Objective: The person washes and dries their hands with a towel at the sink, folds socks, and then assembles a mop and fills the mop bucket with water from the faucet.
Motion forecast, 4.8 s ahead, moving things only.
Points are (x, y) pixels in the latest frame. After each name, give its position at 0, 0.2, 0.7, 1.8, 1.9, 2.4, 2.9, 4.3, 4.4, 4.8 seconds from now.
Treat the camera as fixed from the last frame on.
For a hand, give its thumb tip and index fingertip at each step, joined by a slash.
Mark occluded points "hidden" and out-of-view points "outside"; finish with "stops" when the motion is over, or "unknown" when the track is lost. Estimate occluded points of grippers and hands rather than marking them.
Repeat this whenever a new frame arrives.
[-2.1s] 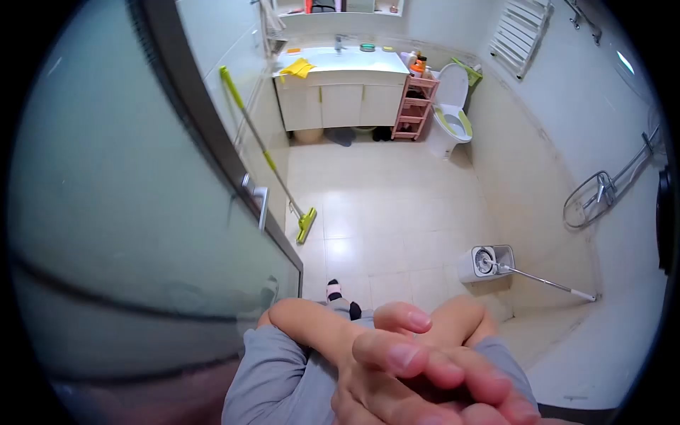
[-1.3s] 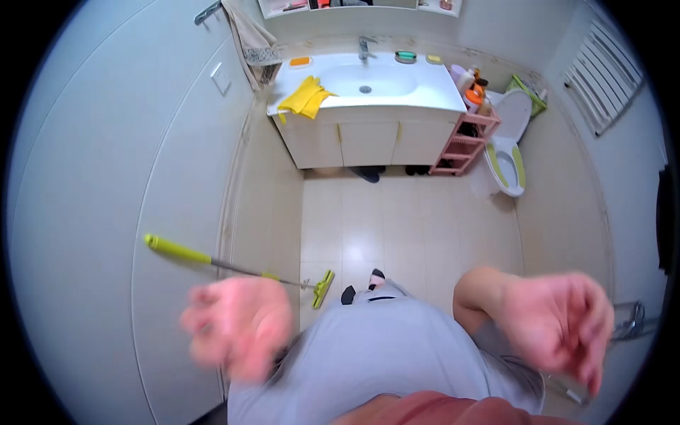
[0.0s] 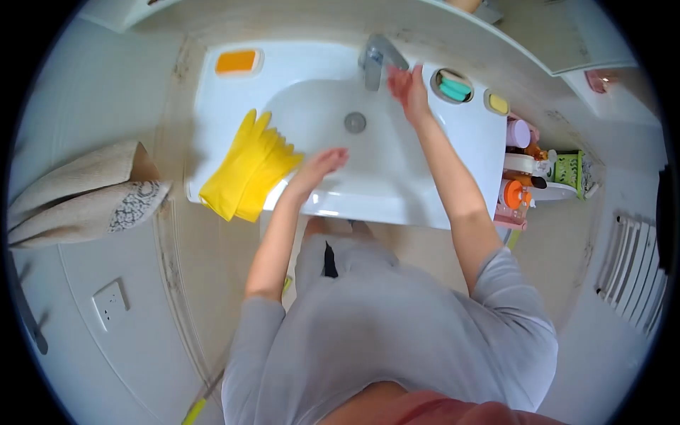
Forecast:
left hand: (337, 156)/(345, 153) (359, 107)/(371, 109) (354, 90)/(365, 86) (360, 95)/(368, 96) (361, 101)/(370, 101) (356, 96)/(369, 96) (370, 98)/(374, 102) (301, 176)/(305, 172) (301, 182)/(305, 176) (320, 202)/(325, 183)
right hand: (420, 66)/(392, 67) (407, 61)/(386, 65) (349, 79)/(351, 80) (354, 99)/(350, 95) (350, 90)/(345, 92) (355, 97)/(355, 100) (366, 91)/(361, 93) (382, 181)/(395, 165) (339, 186)/(348, 176) (342, 200)/(345, 186)

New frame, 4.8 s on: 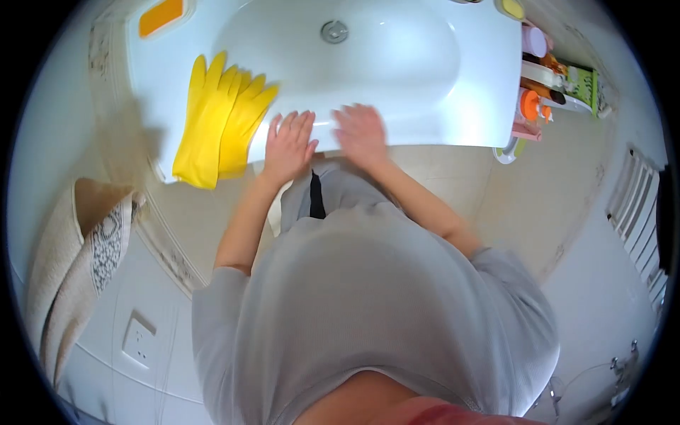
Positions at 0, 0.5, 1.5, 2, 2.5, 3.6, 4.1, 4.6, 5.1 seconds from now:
round soap dish with green soap: outside outside outside outside outside (368, 62) (413, 30) outside outside
left hand: (313, 140)/(313, 117) (384, 71)/(379, 55) (244, 3)/outside (251, 5)/outside (347, 31)/(346, 2) (370, 83)/(364, 31) (417, 50)/(411, 1) (454, 1)/outside (501, 24)/(510, 2)
right hand: (339, 131)/(339, 113) (471, 41)/(498, 51) outside (263, 4)/outside (398, 8)/outside outside outside (493, 88)/(514, 80) (505, 63)/(522, 58)

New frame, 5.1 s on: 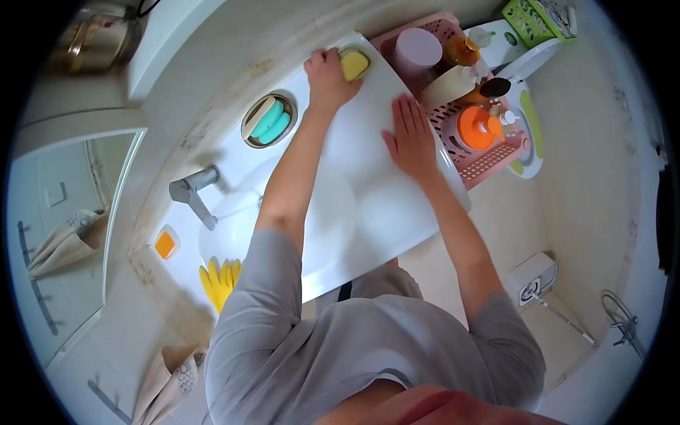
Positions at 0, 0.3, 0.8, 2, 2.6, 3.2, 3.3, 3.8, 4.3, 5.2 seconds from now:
small soap dish with yellow soap: (354, 64) (321, 94) (334, 85) stops
soap dish with orange soap: (165, 243) (165, 243) (165, 243) (165, 243) (172, 246) (188, 285) (188, 290) (175, 252) (167, 241) (167, 240)
pair of yellow rubber gloves: (220, 283) (220, 283) (220, 283) (220, 283) (220, 283) (220, 283) (220, 283) (220, 283) (220, 283) (255, 311)
left hand: (358, 81)/(338, 49) (331, 114)/(305, 80) (298, 153)/(281, 135) (207, 274)/(200, 263) (171, 266)/(156, 247) (196, 301)/(172, 293) (195, 304)/(171, 296) (181, 270)/(157, 262) (170, 261)/(153, 256) (253, 345)/(251, 339)
right hand: (386, 132)/(399, 102) (337, 71)/(345, 44) (346, 220)/(333, 203) (238, 199)/(233, 196) (234, 220)/(232, 211) (166, 255)/(155, 241) (164, 263)/(152, 250) (198, 240)/(182, 228) (234, 194)/(225, 189) (212, 316)/(197, 313)

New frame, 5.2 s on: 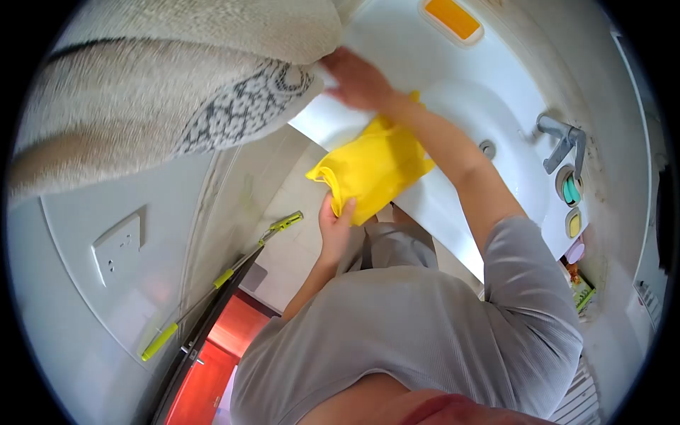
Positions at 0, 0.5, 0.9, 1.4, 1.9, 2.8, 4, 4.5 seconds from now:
pair of yellow rubber gloves: (374, 165) (391, 178) (438, 121) (443, 96) (386, 106) (377, 100) stops
left hand: (354, 200)/(349, 186) (377, 218)/(374, 201) (460, 115)/(454, 86) (446, 82)/(444, 61) (344, 107)/(343, 80) (539, 147)/(545, 157) (474, 186)/(472, 176) (435, 203)/(446, 194)
right hand: (327, 89)/(321, 58) (353, 75)/(347, 50) (485, 143)/(491, 132) (344, 123)/(363, 97) (484, 250)/(490, 240) (542, 147)/(537, 145) (475, 197)/(475, 187) (522, 254)/(537, 249)

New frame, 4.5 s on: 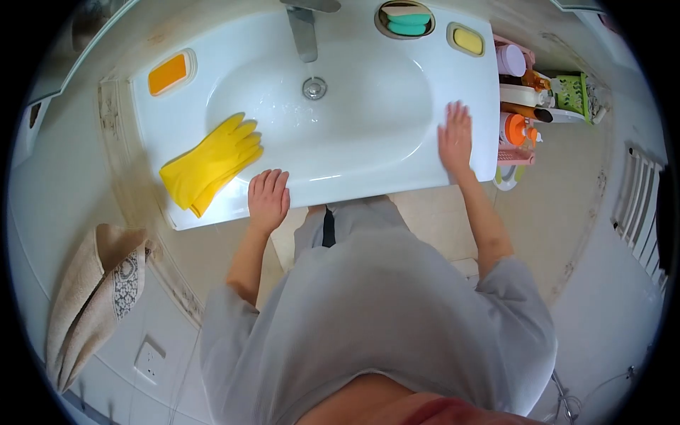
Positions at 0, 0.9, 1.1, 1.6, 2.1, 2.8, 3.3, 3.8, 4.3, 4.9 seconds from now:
beige towel with patterned trim: (96, 297) (96, 297) (96, 297) (96, 297) (96, 297) (72, 324) (179, 231) (197, 225) (180, 282) (199, 290)
left hand: (286, 189)/(287, 173) (312, 91)/(314, 82) (314, 99)/(313, 85) (287, 150)/(280, 141) (230, 186)/(204, 164) (103, 372)/(89, 374) (115, 320)/(99, 269) (215, 351)/(191, 293) (287, 363)/(220, 375) (162, 350)/(153, 307)
right hand: (439, 126)/(449, 106) (354, 39)/(341, 15) (353, 53)/(343, 26) (333, 119)/(318, 110) (257, 138)/(250, 123) (89, 400)/(72, 380) (150, 361)/(111, 332) (198, 402)/(159, 372) (243, 393)/(221, 405) (203, 366)/(164, 354)

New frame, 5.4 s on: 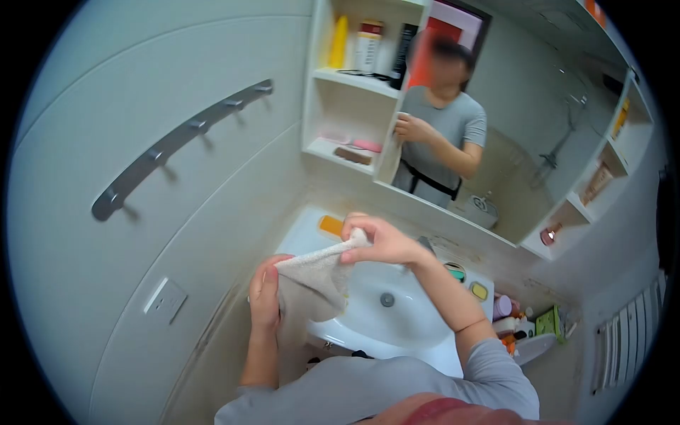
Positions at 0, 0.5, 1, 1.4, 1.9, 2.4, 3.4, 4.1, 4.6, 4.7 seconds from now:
beige towel with patterned trim: (312, 282) (223, 193) (231, 219) (231, 219) hidden hidden hidden hidden hidden hidden
left hand: (267, 266)/(287, 262) (214, 220)/(207, 201) (312, 337)/(314, 323) (409, 391)/(434, 390) unknown
right hand: (344, 260)/(345, 245) (208, 123)/(213, 101) (358, 356)/(350, 333) outside unknown

